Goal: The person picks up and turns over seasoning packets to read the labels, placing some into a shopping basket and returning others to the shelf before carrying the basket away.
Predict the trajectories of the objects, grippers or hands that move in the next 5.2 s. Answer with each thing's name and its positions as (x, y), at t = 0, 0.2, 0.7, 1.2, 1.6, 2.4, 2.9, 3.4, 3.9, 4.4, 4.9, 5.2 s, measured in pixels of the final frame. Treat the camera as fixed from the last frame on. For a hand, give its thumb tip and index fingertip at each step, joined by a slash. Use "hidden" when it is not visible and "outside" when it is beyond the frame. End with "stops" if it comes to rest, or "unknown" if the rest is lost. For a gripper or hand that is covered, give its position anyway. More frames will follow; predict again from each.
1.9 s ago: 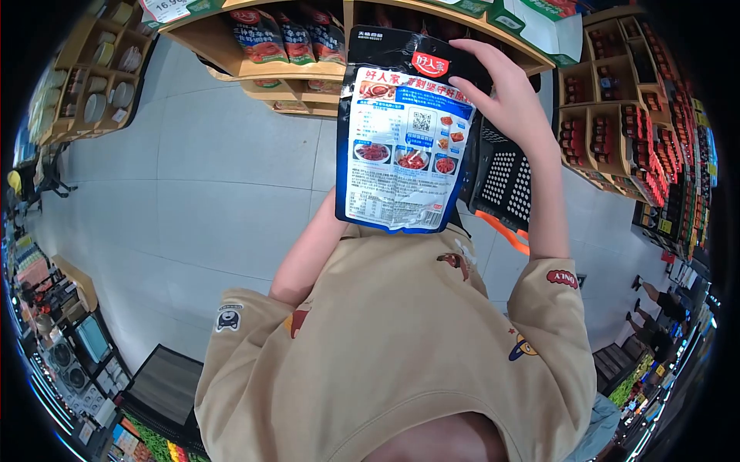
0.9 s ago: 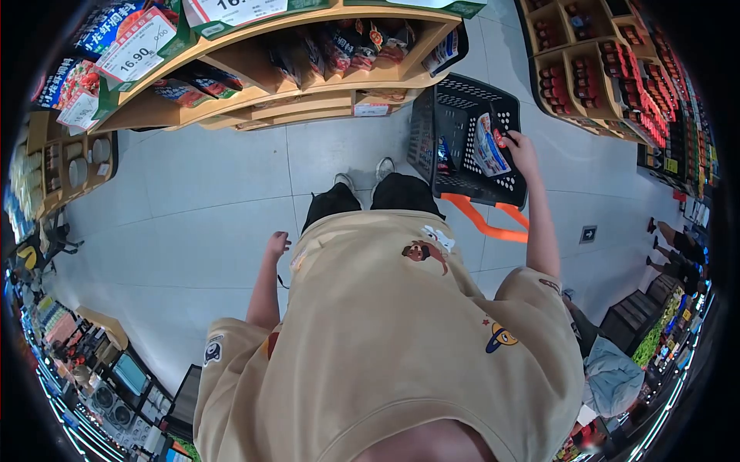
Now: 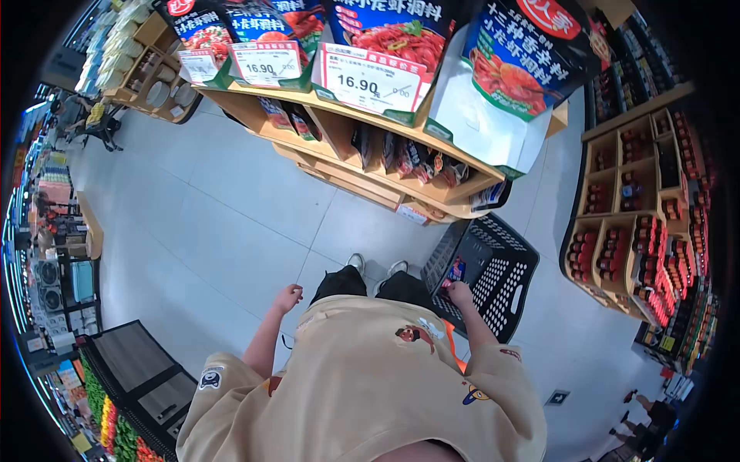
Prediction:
black and blue seasoning packet: (454, 274) (446, 287) (446, 287) hidden hidden hidden hidden hidden hidden hidden hidden hidden
spicy crayfish seasoning packet with red trim: (388, 35) (388, 35) (388, 35) outside outside (291, 175) (256, 195) (289, 186) (292, 185) (287, 191) (298, 183) (276, 199)
left hand: (300, 290)/(301, 288) (305, 291)/(307, 290) (302, 282)/(304, 281) (290, 293)/(292, 292) (287, 248)/(292, 246) (245, 219)/(294, 243) (251, 229)/(307, 244) (272, 263)/(285, 225) (282, 273)/(283, 232) (291, 271)/(291, 231) stops
right hand: (451, 286)/(450, 288) (447, 257)/(444, 261) outside outside unknown

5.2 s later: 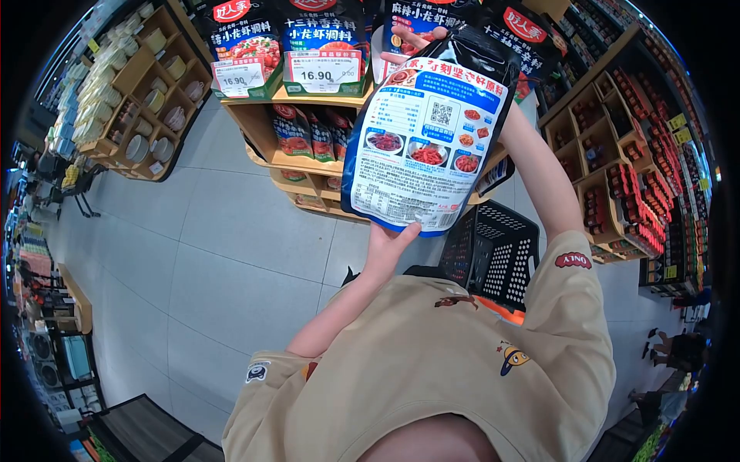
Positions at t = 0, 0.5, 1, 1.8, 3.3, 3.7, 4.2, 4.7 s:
spicy crayfish seasoning packet with red trim: (430, 135) (435, 138) (436, 138) (504, 194) (478, 261) (476, 266) hidden hidden
thirteen-spice seasoning packet with green trim: (324, 30) (324, 30) (324, 30) (324, 30) (324, 30) (324, 30) (324, 30) (313, 0)
left hand: (415, 225)/(400, 196) (419, 227)/(405, 199) (418, 227)/(403, 199) (356, 244)/(356, 247) (339, 297)/(337, 300) (341, 287)/(340, 289) (329, 318)/(330, 319) (323, 321)/(324, 322)
right hand: (468, 51)/(439, 37) (470, 54)/(448, 49) (458, 62)/(442, 60) (529, 182)/(527, 180) (478, 275)/(476, 276) (463, 215)/(459, 218) (362, 30)/(373, 11) outside

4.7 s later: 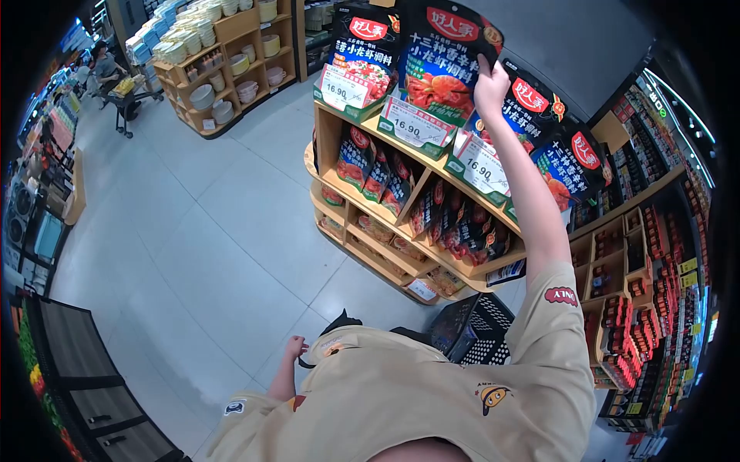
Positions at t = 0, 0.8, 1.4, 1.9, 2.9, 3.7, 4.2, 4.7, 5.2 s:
thirteen-spice seasoning packet with green trim: (443, 64) (425, 202) (403, 214) (408, 220) (376, 273) (273, 259) (265, 209) (262, 206) (267, 211)
black shopping basket with orange handles: (474, 331) (474, 331) (474, 331) (474, 331) (463, 360) (409, 386) (384, 376) (393, 366) (405, 366)
left hand: (303, 337)/(304, 339) (366, 219)/(387, 225) (356, 221)/(376, 228) (360, 226)/(378, 231) (327, 282)/(347, 284) (223, 270)/(245, 273) (217, 211)/(235, 218) stops
right hand: (483, 57)/(482, 56) (476, 177)/(466, 175) (435, 278)/(426, 265) (448, 286)/(439, 278) (447, 397)/(455, 399) (394, 364)/(400, 372) (342, 366)/(350, 371) (337, 383)/(348, 382) (257, 290)/(278, 270)

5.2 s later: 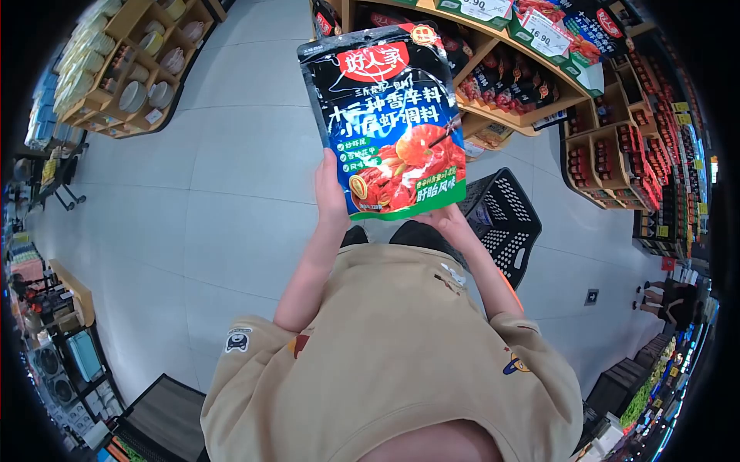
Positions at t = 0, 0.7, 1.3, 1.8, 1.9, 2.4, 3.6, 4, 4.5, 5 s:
thirteen-spice seasoning packet with green trim: (387, 122) (362, 164) (349, 163) (374, 144) (380, 136) (429, 103) (534, 147) (556, 207) (488, 227) (480, 215)
left hand: (325, 149)/(353, 146) (350, 170)/(384, 159) (306, 182)/(336, 158) (343, 162)/(361, 143) (350, 154)/(365, 137) (391, 111)/(411, 107) (495, 113)/(505, 130) (375, 138)/(375, 145) (362, 153)/(358, 159) (358, 158)/(354, 162)
right hand: (437, 214)/(426, 183) (375, 249)/(365, 214) (405, 235)/(418, 193) (424, 217)/(436, 177) (438, 208)/(442, 169) (499, 158)/(495, 119) (577, 140)/(570, 134) (554, 212)/(555, 213) (507, 238)/(508, 240) (496, 226)/(492, 225)

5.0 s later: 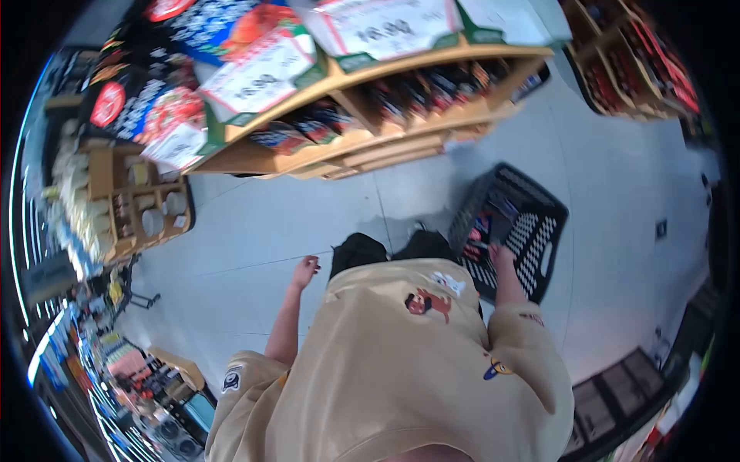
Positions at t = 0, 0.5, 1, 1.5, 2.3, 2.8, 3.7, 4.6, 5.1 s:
garlic seasoning packet with orange trim: (148, 113) (148, 113) (148, 113) (142, 110) (141, 197) (212, 180) hidden (318, 197) (316, 196)
left hand: (316, 259)/(317, 258) (313, 263)/(314, 261) (286, 272)/(292, 272) (280, 260)/(285, 259) (219, 265)/(201, 240) (221, 263)/(223, 235) (232, 272)/(223, 243) (253, 273)/(259, 253) (253, 271)/(259, 252)
right hand: (500, 244)/(497, 242) (431, 167)/(427, 165) (145, 102)/(143, 77) (136, 90)/(143, 88) (120, 180)/(130, 168) (211, 194)/(214, 173) unknown

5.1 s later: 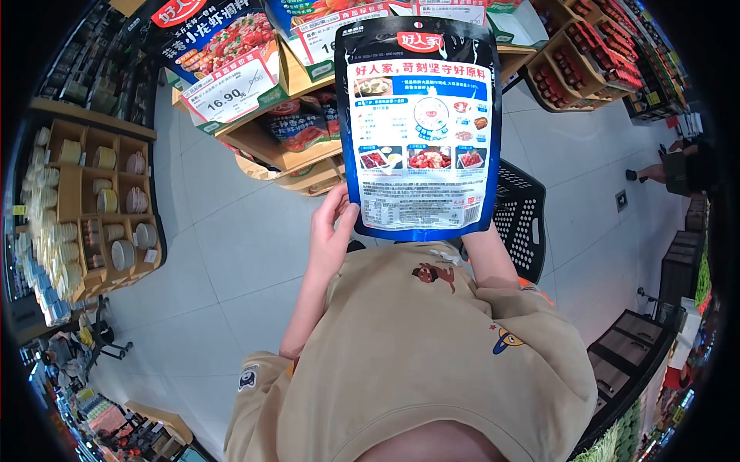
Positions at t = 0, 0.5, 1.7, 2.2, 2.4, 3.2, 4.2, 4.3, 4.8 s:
garlic seasoning packet with orange trim: (212, 42) (212, 42) (205, 37) (165, 5) (140, 6) (340, 152) (354, 164) (357, 161) (330, 190)
left hand: (354, 205)/(360, 186) (350, 202)/(322, 169) unknown

